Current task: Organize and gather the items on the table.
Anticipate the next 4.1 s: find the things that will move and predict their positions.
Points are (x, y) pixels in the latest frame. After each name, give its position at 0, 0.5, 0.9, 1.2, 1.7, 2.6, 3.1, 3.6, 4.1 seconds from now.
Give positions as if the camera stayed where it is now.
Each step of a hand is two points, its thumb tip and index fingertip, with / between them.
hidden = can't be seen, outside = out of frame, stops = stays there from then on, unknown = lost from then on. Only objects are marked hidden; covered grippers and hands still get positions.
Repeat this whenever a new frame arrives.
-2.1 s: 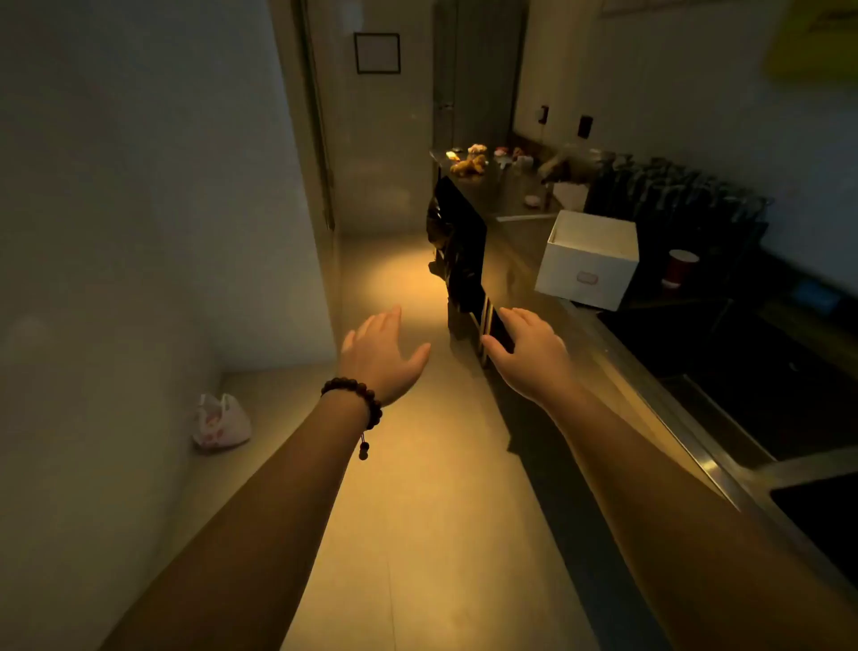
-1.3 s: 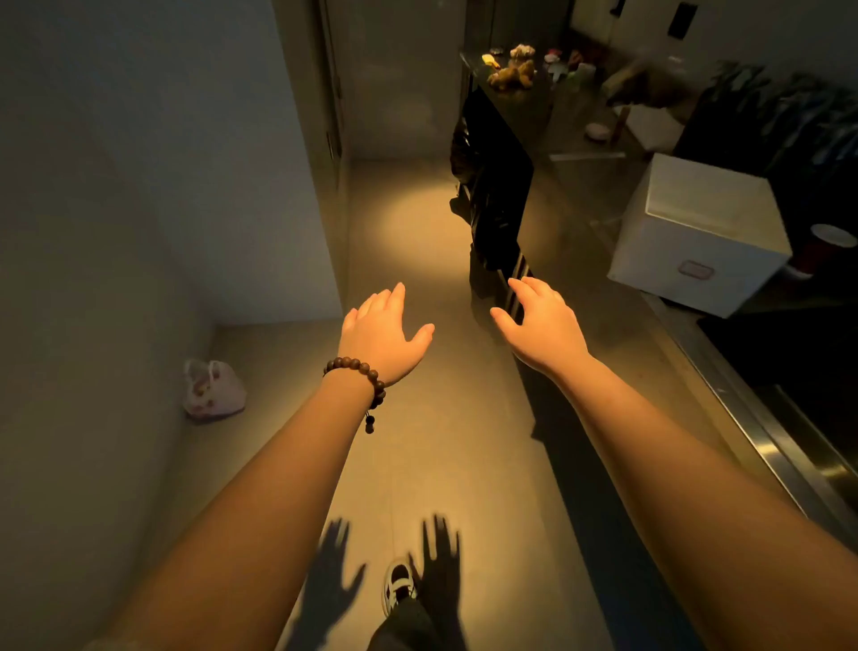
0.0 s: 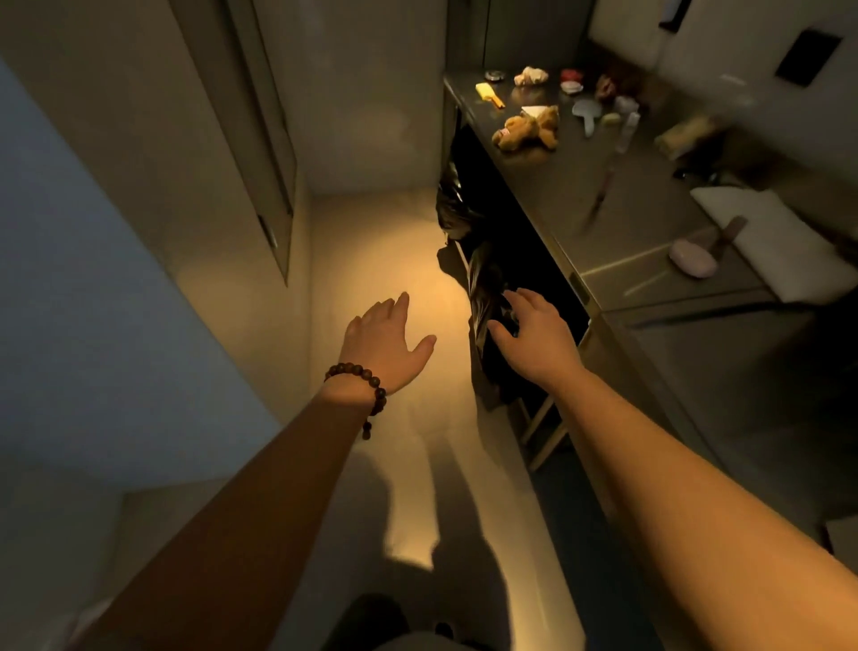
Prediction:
brown teddy bear: (527, 130) (527, 130) (527, 130) (527, 130) (527, 130) (527, 130) (535, 127) (570, 128) (587, 130)
white printed sachet: (535, 110) (535, 110) (535, 110) (535, 110) (535, 110) (535, 110) (540, 104) (561, 114) (577, 115)
left hand: (431, 331)/(404, 289) (411, 231)/(395, 205) (419, 149)/(413, 130) (441, 126)/(439, 107) (502, 104)/(506, 89) (529, 102)/(544, 92) (527, 115)/(543, 106) (548, 121)/(565, 115) (565, 124)/(581, 118)
right hand: (489, 320)/(506, 290) (458, 217)/(475, 199) (459, 141)/(475, 135) (484, 127)/(502, 122) (535, 108)/(553, 109) (549, 113)/(572, 113) (529, 129)/(555, 111) (563, 127)/(588, 114) (579, 128)/(606, 115)

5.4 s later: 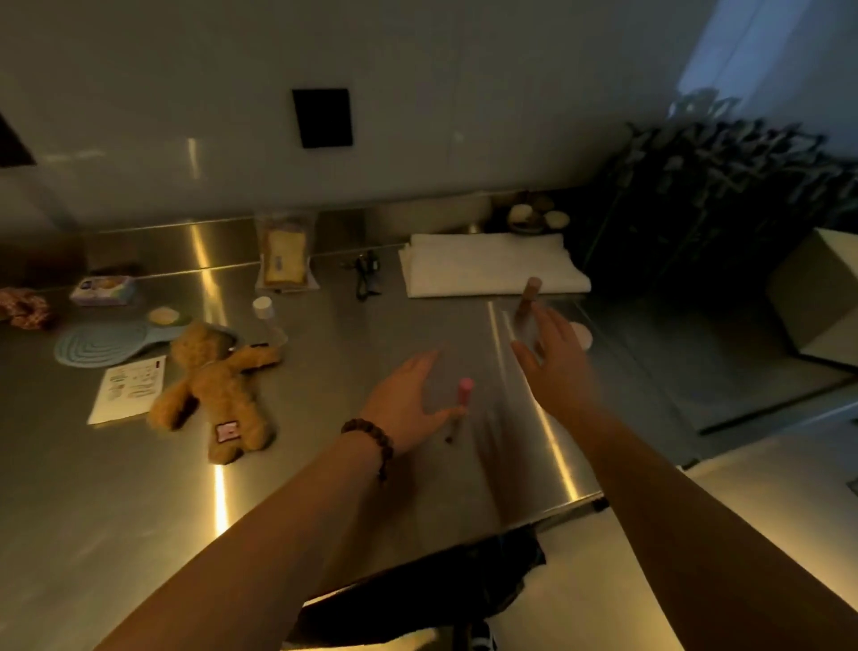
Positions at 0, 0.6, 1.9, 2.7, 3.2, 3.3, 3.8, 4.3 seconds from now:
pink-capped lip gloss: (461, 400) (444, 368) (177, 284) (188, 293) stops
brown lip gloss tube: (528, 299) (530, 297) (236, 272) (219, 287) stops
left hand: (465, 406)/(438, 343) (455, 374)/(456, 364) (182, 291)/(179, 275) (203, 305)/(190, 278) (122, 307)/(68, 277) (83, 351)/(15, 320) outside outside
right hand: (515, 341)/(536, 298) (524, 299)/(524, 263) (242, 274)/(237, 266) (215, 298)/(207, 264) (153, 288)/(158, 256) (113, 326)/(113, 289) outside outside

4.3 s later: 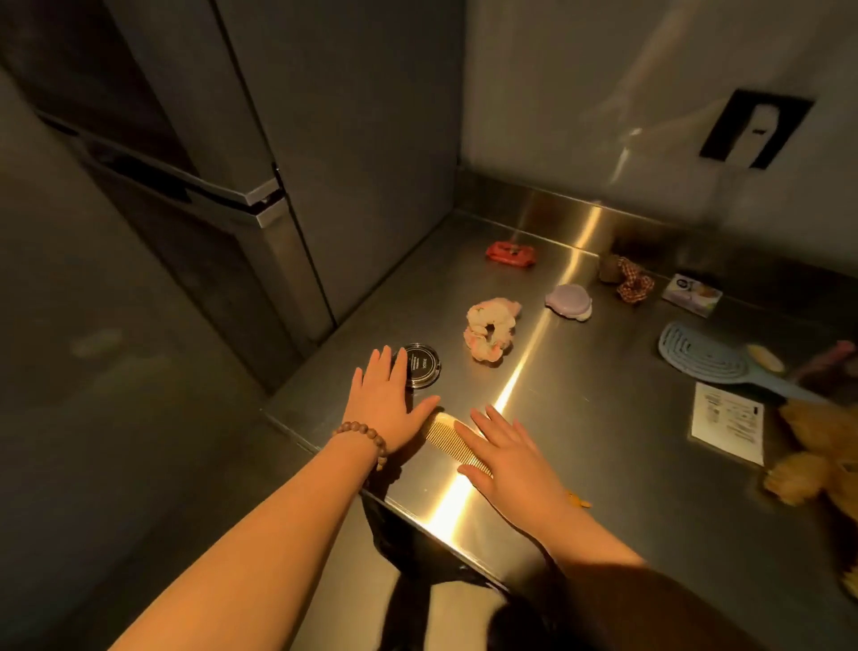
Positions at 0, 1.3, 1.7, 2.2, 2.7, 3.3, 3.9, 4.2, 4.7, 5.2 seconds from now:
yellow comb with orange handle: (460, 444) (635, 367) (635, 357) (652, 345) (701, 383) stops
round black compact: (418, 365) (596, 361) (592, 347) (618, 343) (637, 341) (660, 339) stops
white and pink scrunchie: (491, 329) (491, 329) (491, 329) (491, 329) (522, 309) (558, 287) (652, 291) (665, 293) (655, 295) (630, 297)
red checkered scrunchie: (627, 278) (627, 278) (627, 278) (627, 278) (627, 278) (627, 278) (657, 262) (666, 262) (674, 258) (663, 267)
round lilac case: (568, 301) (568, 301) (568, 301) (568, 301) (568, 301) (599, 286) (744, 301) (744, 301) (757, 307) (771, 312)
left hand: (439, 393)/(402, 345) (614, 381)/(612, 332) (610, 367)/(594, 324) (625, 360)/(617, 324) (554, 335)/(518, 275) (562, 303)/(561, 262) (669, 316)/(658, 267) (687, 323)/(674, 267) (657, 292)/(637, 248) (573, 288)/(540, 241)
right hand: (460, 460)/(456, 415) (655, 399)/(645, 354) (657, 381)/(647, 342) (655, 366)/(661, 335) (582, 316)/(591, 279) (592, 291)/(590, 271) (736, 300)/(760, 278) (730, 301)/(758, 286) (715, 282)/(742, 267) (608, 299)/(631, 262)

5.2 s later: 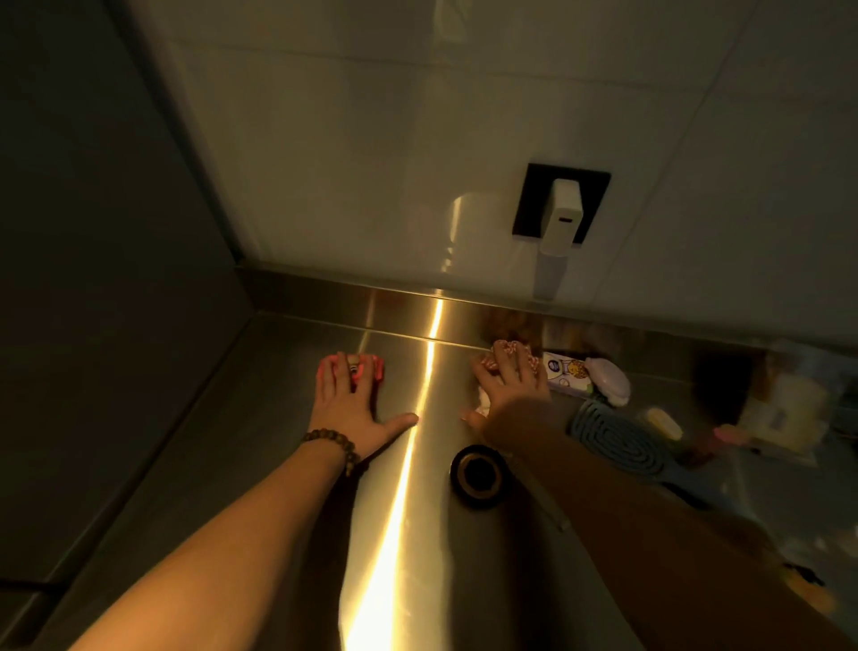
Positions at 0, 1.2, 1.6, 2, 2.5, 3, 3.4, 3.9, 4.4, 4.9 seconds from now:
brown teddy bear: (764, 553) (764, 553) (764, 553) (775, 621) (777, 565) (757, 518) (771, 523) (749, 520) stops
white printed sachet: (637, 519) (637, 519) (637, 519) (645, 505) (630, 491) (637, 478) (649, 482) stops
blue hairbrush: (621, 440) (621, 440) (621, 440) (621, 440) (646, 444) (631, 435) (640, 439) (630, 439) stops
yellow comb with orange handle: (543, 499) (543, 499) (543, 499) (543, 499) (582, 482) (590, 472) (607, 479) (631, 493) stops
white and pink scrunchie: (484, 400) (548, 408) (563, 416) stops
red checkered scrunchie: (509, 357) (544, 354) stops
red wipes packet: (351, 368) (501, 379) stops
small tissue pack: (567, 373) (597, 371) stops
small clear bottle with white cap: (849, 545) (849, 545) (849, 545) (849, 545) (853, 502) (818, 442) (824, 444) stops
left hand: (415, 414)/(366, 350) (561, 442)/(524, 365) (651, 544)/(613, 451) outside/(699, 538) (816, 624)/(697, 508) (818, 573)/(692, 478) (836, 593)/(710, 484) outside outside outside
right hand: (462, 408)/(475, 353) (544, 405)/(549, 360) (741, 568)/(784, 522) (748, 639)/outside (779, 598)/(833, 508) (767, 549)/(797, 458) (791, 552)/(819, 461) outside outside outside

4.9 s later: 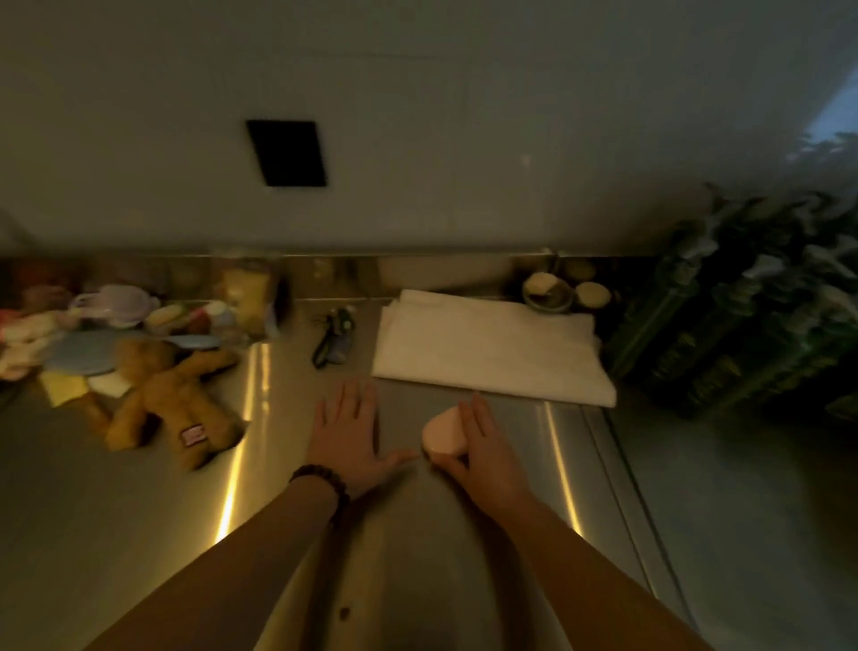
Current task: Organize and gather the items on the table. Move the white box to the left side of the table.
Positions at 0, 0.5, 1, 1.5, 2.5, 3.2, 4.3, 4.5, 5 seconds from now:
brown teddy bear: (168, 399) (161, 382) (160, 376) (174, 376) stops
pink oval case: (446, 432) (309, 374) (262, 361) (244, 361) (235, 356) stops
bundled black cable: (335, 336) (327, 326) (295, 316) (289, 315) (281, 318) stops
left hand: (417, 448)/(368, 377) (288, 416)/(224, 361) (278, 393)/(211, 349) (220, 395)/(128, 371) (234, 424)/(175, 388) (563, 618)/(471, 517) outside outside outside
right hand: (433, 449)/(464, 394) (296, 393)/(327, 319) (237, 381)/(284, 310) (222, 375)/(275, 316) (294, 401)/(317, 370) (596, 576)/(603, 520) outside outside outside

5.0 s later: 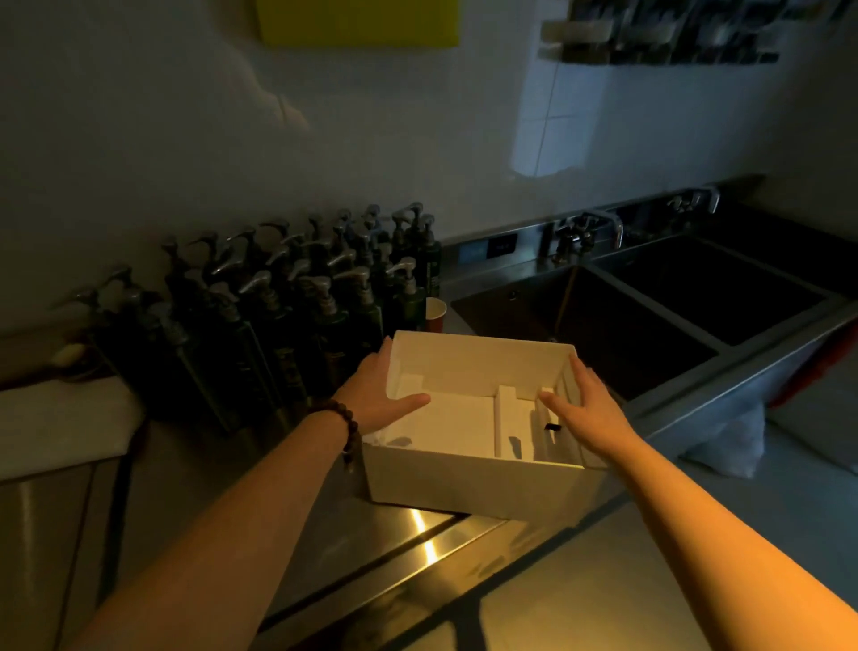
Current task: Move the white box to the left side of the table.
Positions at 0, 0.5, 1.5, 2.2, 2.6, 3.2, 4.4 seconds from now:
white open box: (480, 423) (482, 431) (235, 517) outside outside outside hidden
left hand: (431, 395)/(389, 333) (421, 389)/(393, 339) (66, 591)/outside unknown
right hand: (537, 390)/(572, 350) (539, 397)/(577, 351) (273, 465)/(278, 373) outside outside outside outside

